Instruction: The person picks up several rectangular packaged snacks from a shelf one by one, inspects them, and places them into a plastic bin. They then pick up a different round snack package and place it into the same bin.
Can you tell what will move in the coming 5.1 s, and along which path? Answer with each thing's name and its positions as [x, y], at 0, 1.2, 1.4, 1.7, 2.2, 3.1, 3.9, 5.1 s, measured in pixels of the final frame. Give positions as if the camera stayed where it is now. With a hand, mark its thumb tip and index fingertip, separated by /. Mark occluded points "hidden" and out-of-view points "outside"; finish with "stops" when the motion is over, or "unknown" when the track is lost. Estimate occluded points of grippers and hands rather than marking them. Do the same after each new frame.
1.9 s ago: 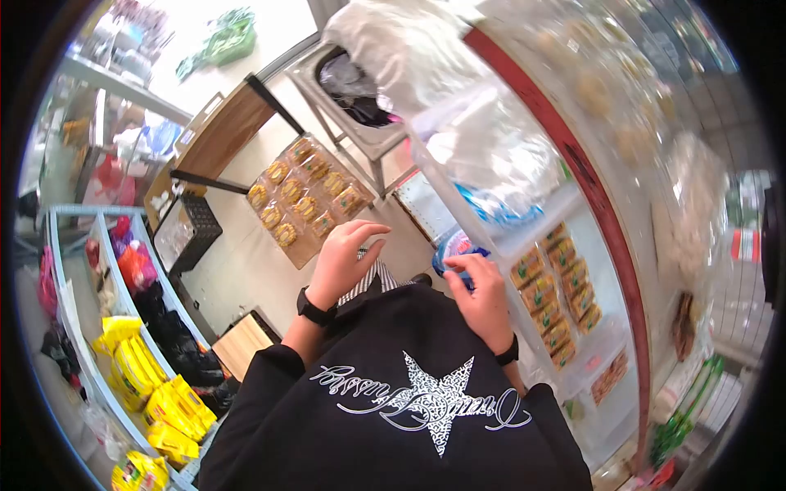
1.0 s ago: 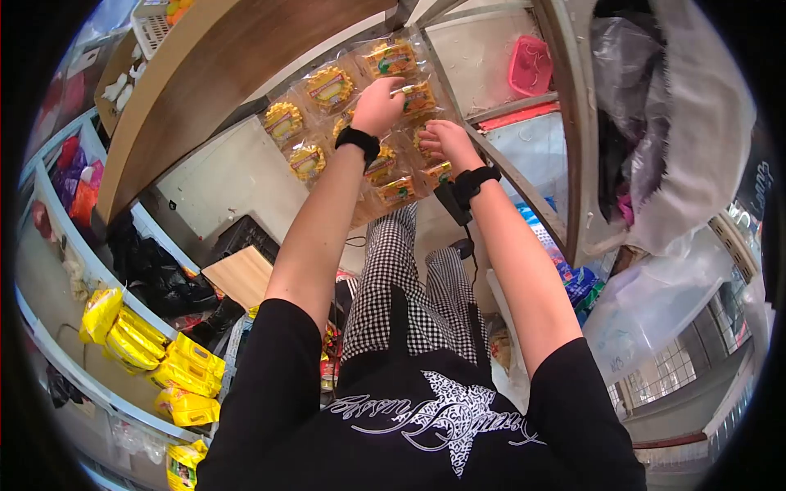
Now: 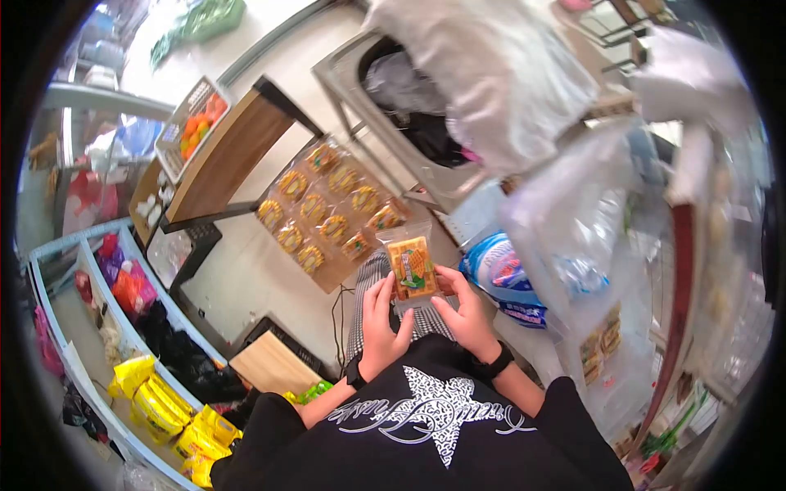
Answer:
rectangular orange snack packet: [411, 266] [614, 320] [605, 301] [604, 300] [605, 300] hidden [608, 301] [608, 301]
left hand: [408, 312]/[389, 275] [618, 339]/[616, 327] [614, 316]/[611, 304] [606, 320]/[604, 313] [599, 319]/[596, 317] [623, 335]/[621, 330] [584, 339]/[585, 331] [632, 335]/[636, 325]
right hand: [432, 301]/[435, 268] [610, 344]/[613, 331] [607, 314]/[606, 302] [607, 324]/[606, 310] [594, 353]/[585, 354] [616, 330]/[609, 320] [584, 343]/[575, 337] [601, 321]/[611, 304]

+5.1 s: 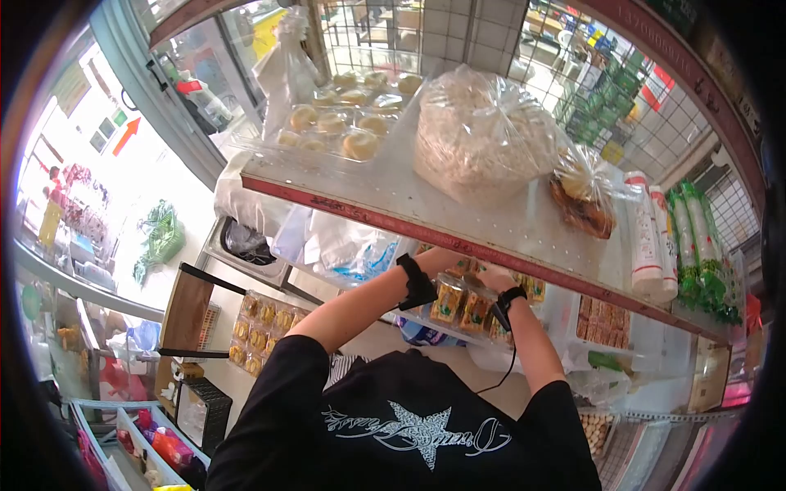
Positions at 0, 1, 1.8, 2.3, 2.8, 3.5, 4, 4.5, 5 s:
rectangular orange snack packet: hidden [250, 305] [250, 305] [248, 303] [251, 318] [338, 332] [450, 324] [520, 295] [516, 287]
left hand: [469, 252]/[475, 241] [257, 329]/[266, 316] [210, 338]/[218, 334] [237, 308]/[235, 304] [242, 318]/[241, 317] [328, 365]/[312, 336] [433, 358]/[431, 320] [508, 312]/[507, 308] [518, 272]/[517, 263]
right hand: [472, 275]/[472, 254] [333, 324]/[323, 316] [220, 314]/[224, 316] [248, 305]/[255, 309] [247, 317]/[249, 320] [349, 352]/[339, 337] [465, 346]/[478, 317] [525, 310]/[525, 296] [538, 280]/[532, 277]

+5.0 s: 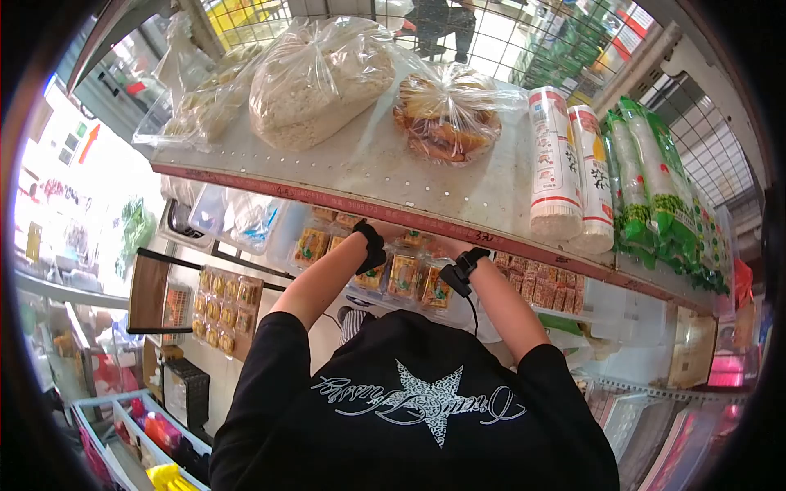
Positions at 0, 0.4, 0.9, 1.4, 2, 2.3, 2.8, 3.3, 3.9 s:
translucent plastic snack bin: [375, 260] [375, 260] [375, 260] [376, 255] [389, 233] [375, 222] stops
left hand: [412, 219]/[414, 209] [398, 225]/[401, 212] [313, 302]/[298, 292] [341, 288]/[348, 281] [358, 253]/[359, 245] [332, 268]/[329, 258] [206, 357]/[210, 347] [183, 380]/[188, 374] [220, 309]/[221, 310]
right hand: [434, 228]/[433, 225] [441, 233]/[437, 230] [459, 312]/[452, 310] [461, 332]/[458, 315] [452, 303]/[464, 271] [415, 314]/[408, 298] [258, 330]/[267, 333] [204, 330]/[204, 326] [236, 293]/[241, 293]

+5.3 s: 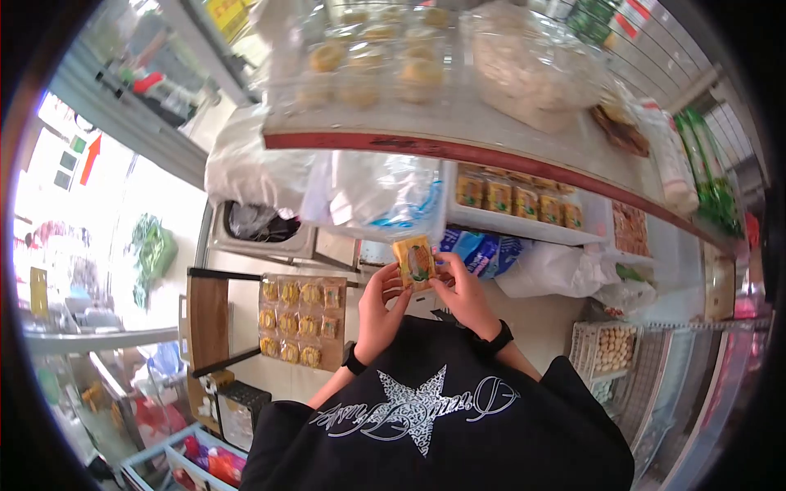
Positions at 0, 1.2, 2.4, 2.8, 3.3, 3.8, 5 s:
rectangular orange snack packet: [329, 327] [329, 327] [329, 327] [329, 327] [328, 330] [348, 339] [483, 196]
left hand: [407, 292]/[394, 265] [592, 196]/[589, 192] [364, 347]/[361, 333] [327, 348]/[328, 345] [337, 331]/[339, 326] [342, 341]/[347, 338] [478, 191]/[473, 185]
right hand: [432, 282]/[435, 259] [589, 194]/[588, 183] [413, 321]/[403, 326] [348, 323]/[350, 326] [320, 326]/[312, 323] [337, 334]/[333, 331] [499, 207]/[501, 186]

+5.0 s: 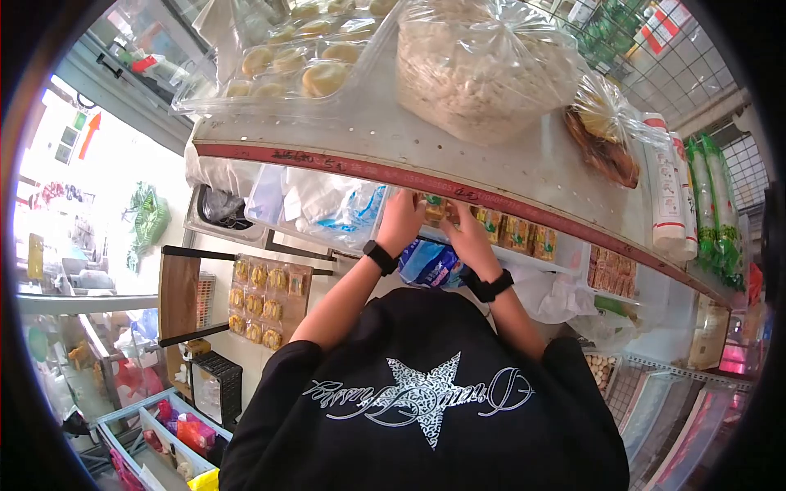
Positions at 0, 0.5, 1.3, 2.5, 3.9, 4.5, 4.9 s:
rectangular orange snack packet: [298, 284] [298, 284] [298, 284] [301, 294] [401, 238] [455, 217] [453, 215]
left hand: [420, 203]/[416, 196] [421, 220]/[426, 216] [254, 320]/[253, 308] [306, 297]/[308, 292] [373, 267]/[372, 241] [450, 217]/[444, 216] [449, 225]/[441, 230]
right hand: [441, 223]/[448, 199] [426, 221]/[422, 219] [291, 298]/[285, 288] [301, 291]/[294, 285] [404, 284]/[418, 251] [462, 227]/[469, 221] [458, 227]/[462, 226]

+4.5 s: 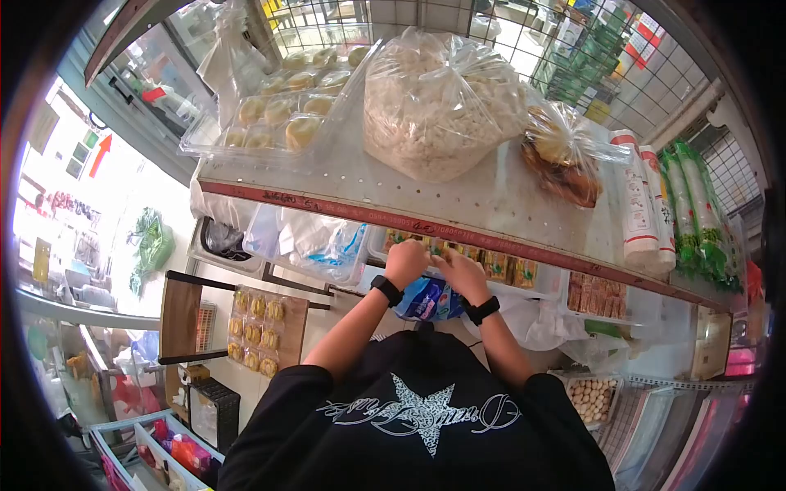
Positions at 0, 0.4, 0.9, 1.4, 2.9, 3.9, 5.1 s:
round yellow pastry in clear wrapper: [274, 311] [274, 311] [274, 311] [274, 311] [276, 311] [214, 323] [562, 416]
left hand: [426, 250]/[421, 249] [425, 258]/[419, 263] [340, 285]/[346, 273] [209, 357]/[207, 348] [272, 324]/[273, 325] [200, 338]/[213, 326] [555, 412]/[550, 409]
right hand: [437, 259]/[445, 254] [433, 259]/[438, 258] [369, 272]/[365, 265] [223, 331]/[222, 329] [277, 299]/[281, 299] [215, 302]/[216, 287] [556, 428]/[555, 415]

